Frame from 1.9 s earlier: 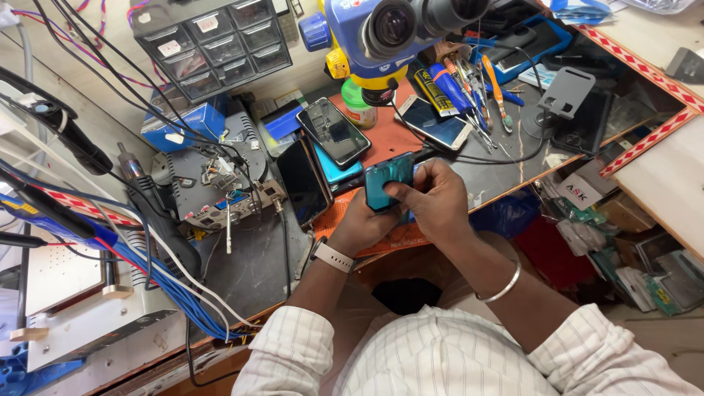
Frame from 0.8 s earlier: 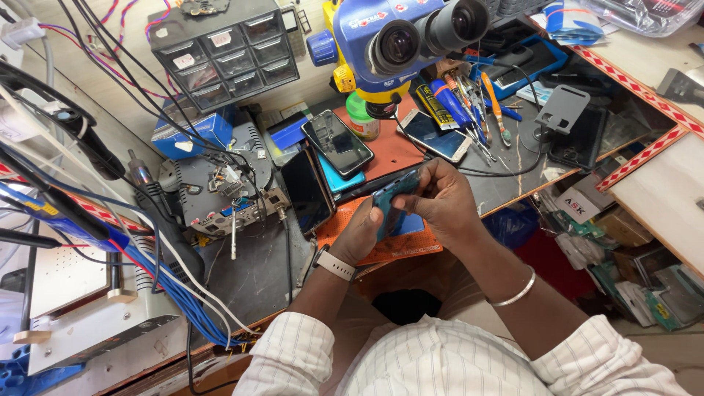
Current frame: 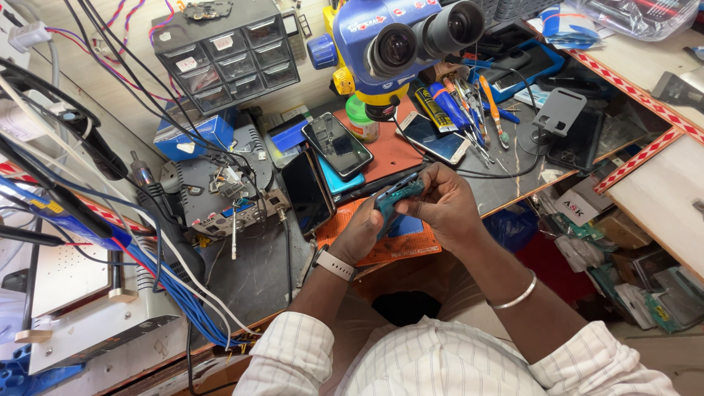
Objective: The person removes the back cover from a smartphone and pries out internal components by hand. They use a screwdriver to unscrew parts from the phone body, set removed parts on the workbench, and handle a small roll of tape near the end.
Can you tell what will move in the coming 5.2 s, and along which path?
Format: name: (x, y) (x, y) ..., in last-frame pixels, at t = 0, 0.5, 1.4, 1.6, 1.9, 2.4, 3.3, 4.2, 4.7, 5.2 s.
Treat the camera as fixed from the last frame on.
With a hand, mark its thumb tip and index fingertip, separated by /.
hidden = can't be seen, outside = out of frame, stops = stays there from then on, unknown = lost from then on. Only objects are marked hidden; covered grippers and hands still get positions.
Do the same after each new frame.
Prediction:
smartphone body: (398, 196) (396, 195) (374, 204) (363, 198) (342, 190) (346, 196) (374, 206) (383, 207) stops
teal phone back cover with dark inside: (398, 201) (398, 203) (390, 219) (406, 237) (424, 254) (437, 254) (439, 133) (398, 121) stops
metal pry tool: hidden hidden hidden hidden hidden hidden hidden hidden (478, 125) (536, 149)
left hand: (374, 214)/(407, 192) (367, 218)/(405, 196) (350, 199)/(393, 191) (330, 181)/(384, 184) (298, 173)/(362, 173) (303, 174)/(361, 177) (339, 170)/(394, 195) (353, 171)/(403, 193) stops
right hand: (402, 206)/(421, 191) (411, 208)/(421, 195) (420, 231)/(419, 224) (431, 241)/(430, 233) (484, 264)/(462, 254) (493, 263)/(487, 258) (476, 151)/(476, 143) (481, 128)/(488, 123) (470, 132)/(478, 121) (494, 181)/(493, 180)

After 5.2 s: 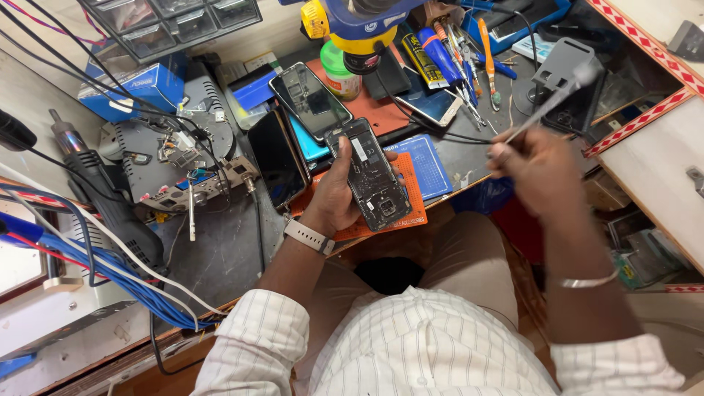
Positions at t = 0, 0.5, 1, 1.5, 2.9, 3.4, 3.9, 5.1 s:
smartphone body: (367, 175) (375, 162) (388, 185) (397, 185) (381, 194) stops
metal pry tool: (544, 108) (462, 189) (426, 160) (425, 165) (433, 147) (439, 145) stops
orange and white toothbrush: (488, 61) (488, 61) (488, 61) (488, 61) (488, 61) (488, 61) (488, 61) (473, 28)
left hand: (337, 138)/(391, 155) (336, 147)/(375, 134) (384, 183)/(396, 167) (388, 187)/(399, 165) (365, 153)/(379, 158) (363, 149)/(377, 150) (370, 167)/(379, 153) (374, 173)/(381, 152)
right hand: (495, 146)/(493, 144) (420, 173)/(414, 166) (400, 166)/(412, 123) (410, 148)/(421, 142) (457, 148)/(468, 146) (422, 162)/(430, 152) (462, 107)/(471, 125) (462, 57)/(477, 38)

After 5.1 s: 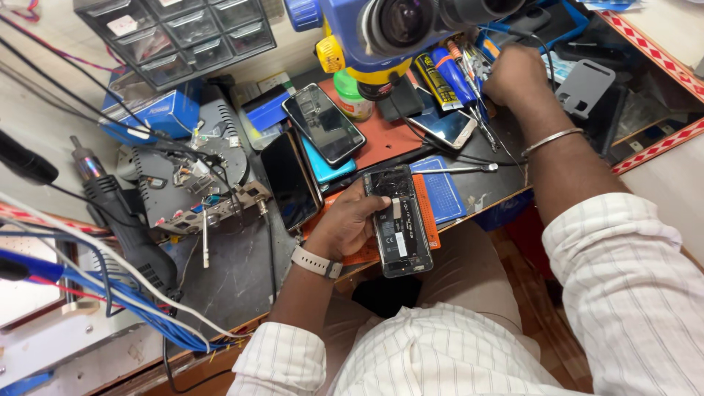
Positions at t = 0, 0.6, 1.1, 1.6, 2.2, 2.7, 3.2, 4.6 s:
smartphone body: (397, 220) (397, 221) (397, 219) (378, 210) (387, 212) (389, 212) (391, 213) (376, 216)
small silver screwdriver: hidden (533, 100) (473, 213) (462, 215) (647, 151) outside outside (542, 192)
flat orange packet: (407, 223) (407, 223) (407, 223) (415, 208) (581, 139) outside outside (697, 55)
orange and white toothbrush: (492, 51) (502, 73) (510, 87) stops
left hand: (387, 200)/(395, 177) (386, 198)/(394, 179) (386, 197)/(393, 177) (361, 190)/(367, 162) (375, 193)/(380, 170) (378, 190)/(383, 169) (380, 192)/(386, 171) (380, 193)/(381, 175)
right hand: (480, 81)/(496, 61) (521, 104)/(527, 97) (468, 210)/(468, 215) (441, 220)/(451, 191) unknown

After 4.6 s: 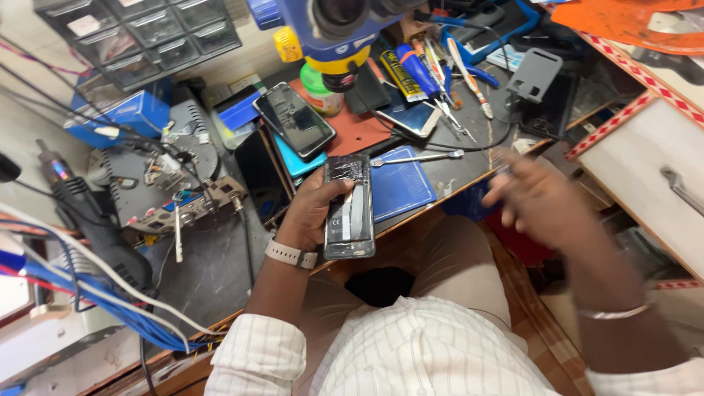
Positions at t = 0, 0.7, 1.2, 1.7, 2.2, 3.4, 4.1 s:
small silver screwdriver: (503, 173) (393, 187) (388, 184) (389, 181) (385, 180) (386, 175) (403, 177)
left hand: (351, 183)/(352, 166) (311, 155)/(353, 173) (315, 155)/(358, 175) (317, 155)/(357, 175) (320, 156)/(361, 167) (315, 148)/(364, 174) (328, 152)/(380, 183)
right hand: (509, 179)/(504, 160) (397, 191)/(399, 178) (392, 188)/(395, 177) (393, 181)/(396, 172) (379, 185)/(387, 173) (385, 183)/(384, 174) (400, 181)/(406, 172)

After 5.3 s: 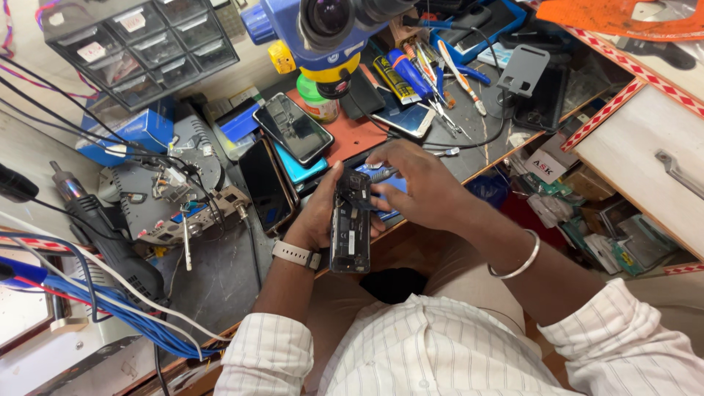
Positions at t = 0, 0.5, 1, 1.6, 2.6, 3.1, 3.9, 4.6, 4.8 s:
small silver screwdriver: (383, 175) (380, 176) (388, 183) (396, 182) (384, 170) (384, 173) (398, 173) (394, 172) (388, 178)
left hand: (333, 159)/(380, 188) (336, 162)/(380, 187) (334, 161)/(379, 183) (332, 163)/(378, 188) (334, 163)/(376, 177) (335, 161)/(377, 174) (333, 161)/(381, 187) stops
right hand: (380, 186)/(377, 161) (383, 181)/(374, 159) (393, 184)/(388, 176) (404, 185)/(403, 174) (379, 180)/(382, 157) (387, 180)/(388, 160) (404, 180)/(401, 171) (395, 177)/(389, 158) (390, 183)/(391, 158)

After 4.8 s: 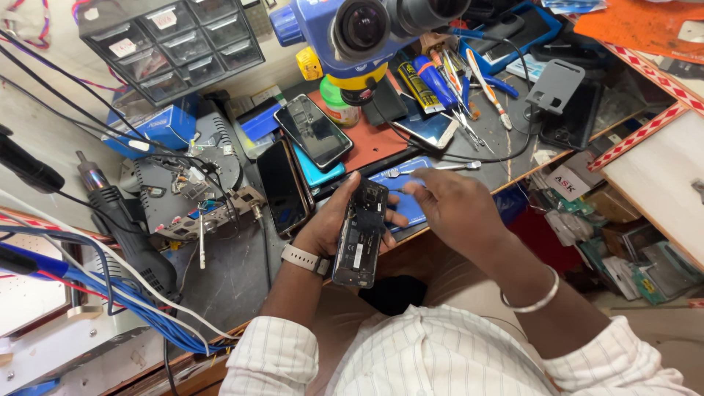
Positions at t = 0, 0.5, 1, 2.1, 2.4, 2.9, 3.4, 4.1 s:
small silver screwdriver: (407, 192) (408, 192) (412, 196) (383, 194) (384, 192) (412, 202) (392, 195) (394, 190)
right hand: (409, 198)/(411, 172) (413, 197)/(416, 177) (422, 205)/(418, 196) (384, 199)/(378, 180) (385, 204)/(381, 178) (416, 207)/(414, 200) (395, 201)/(393, 191) (406, 199)/(402, 189)

